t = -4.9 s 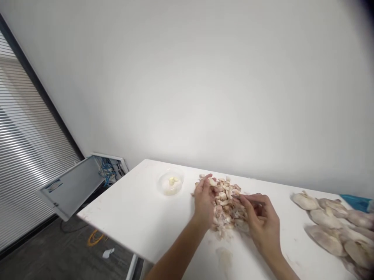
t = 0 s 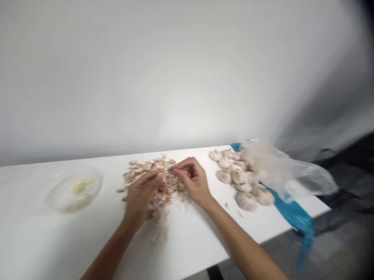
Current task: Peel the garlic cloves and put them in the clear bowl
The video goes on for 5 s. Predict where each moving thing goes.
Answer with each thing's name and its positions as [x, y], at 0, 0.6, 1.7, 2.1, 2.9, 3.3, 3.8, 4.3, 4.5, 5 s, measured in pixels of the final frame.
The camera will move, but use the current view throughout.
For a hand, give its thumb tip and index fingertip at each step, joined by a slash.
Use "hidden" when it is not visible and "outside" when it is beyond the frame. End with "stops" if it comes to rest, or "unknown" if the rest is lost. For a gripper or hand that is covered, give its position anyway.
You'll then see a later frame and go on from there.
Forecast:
small metal peeling tool: [171, 170] [169, 173] [169, 178] [169, 179] [171, 173] [167, 176] [168, 174] [175, 169] [164, 186] [168, 177]
garlic clove: hidden [160, 178] [147, 172] [146, 172] [154, 174] [155, 175] [155, 175] [148, 170] [140, 173] [145, 176]
right hand: [172, 171]/[176, 168] [172, 174]/[174, 173] [174, 178]/[172, 179] [171, 178]/[169, 179] [170, 174]/[171, 172] [174, 180]/[169, 179] [176, 178]/[170, 178] [177, 173]/[175, 173] [167, 183]/[168, 186] [167, 176]/[169, 174]

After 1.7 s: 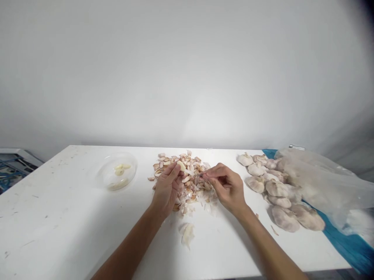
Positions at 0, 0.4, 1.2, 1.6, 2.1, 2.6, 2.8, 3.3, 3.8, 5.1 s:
small metal peeling tool: [205, 177] [203, 177] [207, 171] [203, 174] [204, 172] [209, 168] [197, 182] [202, 175] [198, 181] [196, 182]
garlic clove: [181, 166] [180, 166] [189, 169] [190, 170] [188, 170] [182, 165] [175, 166] [181, 170] hidden hidden
left hand: [181, 165]/[179, 165] [181, 164]/[180, 165] [188, 169]/[187, 167] [188, 171]/[187, 167] [191, 171]/[193, 162] [183, 167]/[184, 156] [178, 164]/[179, 157] [181, 167]/[185, 170] [110, 163]/[123, 168] [164, 167]/[168, 168]
right hand: [209, 177]/[208, 178] [206, 176]/[204, 177] [206, 173]/[207, 171] [209, 179]/[207, 177] [211, 178]/[208, 177] [211, 172]/[209, 172] [201, 181]/[200, 183] [202, 174]/[203, 172] [200, 184]/[200, 179] [195, 184]/[193, 181]

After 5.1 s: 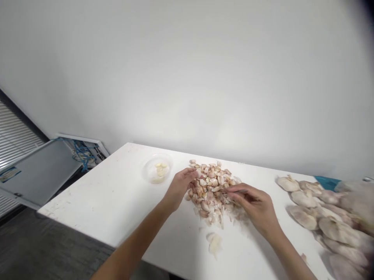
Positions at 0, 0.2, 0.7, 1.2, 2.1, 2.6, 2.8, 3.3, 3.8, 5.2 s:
small metal peeling tool: [230, 192] [237, 185] [241, 189] [240, 189] [243, 185] [262, 178] [243, 188] [244, 186] [241, 186] [243, 190]
garlic clove: hidden [217, 170] [225, 183] [225, 185] [227, 187] [227, 189] [217, 177] [224, 182] [223, 183] [224, 199]
left hand: [200, 171]/[202, 173] [218, 168]/[220, 169] [225, 176]/[221, 183] [227, 179]/[221, 186] [228, 180]/[222, 186] [227, 182]/[225, 186] [219, 173]/[217, 174] [225, 178]/[221, 179] [225, 181]/[222, 181] [231, 202]/[224, 197]
right hand: [229, 194]/[227, 191] [237, 188]/[235, 185] [238, 192]/[239, 187] [238, 192]/[237, 187] [246, 184]/[249, 184] [266, 178]/[268, 179] [243, 187]/[242, 185] [240, 188]/[241, 184] [242, 188]/[242, 185] [249, 191]/[249, 186]

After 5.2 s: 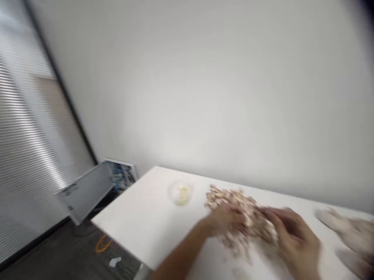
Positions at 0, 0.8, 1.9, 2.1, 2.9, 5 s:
garlic clove: [247, 221] [231, 193] [246, 202] [246, 203] [249, 204] hidden
left hand: [253, 223]/[247, 220] [230, 190]/[230, 190] [248, 204]/[241, 200] [248, 204]/[242, 201] [250, 206]/[244, 202] [242, 202]/[242, 198]
right hand: [270, 214]/[270, 210] [260, 215]/[258, 216] [268, 211]/[265, 208] [267, 212]/[265, 209] [269, 211]/[267, 209] [272, 222]/[273, 222]

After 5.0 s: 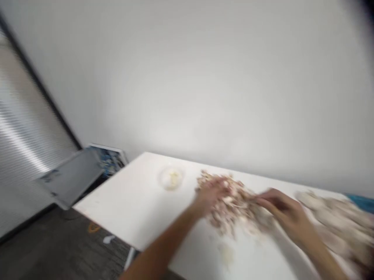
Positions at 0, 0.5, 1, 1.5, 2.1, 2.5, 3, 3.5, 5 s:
small metal peeling tool: [252, 199] [252, 195] [258, 197] [254, 195] [254, 196] [252, 197] [258, 196] [256, 192] [252, 200]
left hand: [231, 189]/[230, 185] [241, 198]/[240, 194] [243, 202]/[233, 195] [243, 200]/[233, 197] [243, 200]/[235, 196] [241, 201]/[239, 198] [242, 202]/[240, 198] [238, 193]/[232, 187] [236, 191]/[234, 187]
right hand: [258, 207]/[258, 206] [254, 198]/[252, 194] [254, 198]/[255, 196] [256, 195]/[257, 195] [255, 196]/[256, 194] [255, 198]/[255, 196] [260, 195]/[261, 194] [257, 194]/[258, 192] [260, 203]/[257, 199]

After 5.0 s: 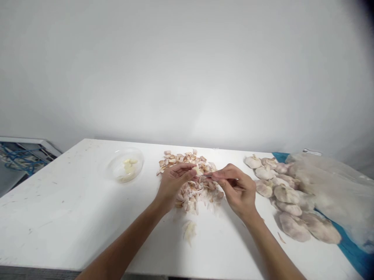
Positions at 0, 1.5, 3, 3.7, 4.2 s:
small metal peeling tool: [210, 177] [213, 167] [212, 168] [210, 170] [214, 167]
garlic clove: [197, 170] [198, 170] [200, 172] [199, 171] [191, 165]
left hand: [196, 170]/[194, 166] [197, 172]/[194, 168] [200, 174]/[198, 168] [201, 175]/[198, 168] [188, 166]/[188, 161]
right hand: [218, 178]/[214, 176] [215, 167]/[216, 166] [215, 169]/[217, 169] [213, 177]/[211, 174] [214, 167]/[215, 165]

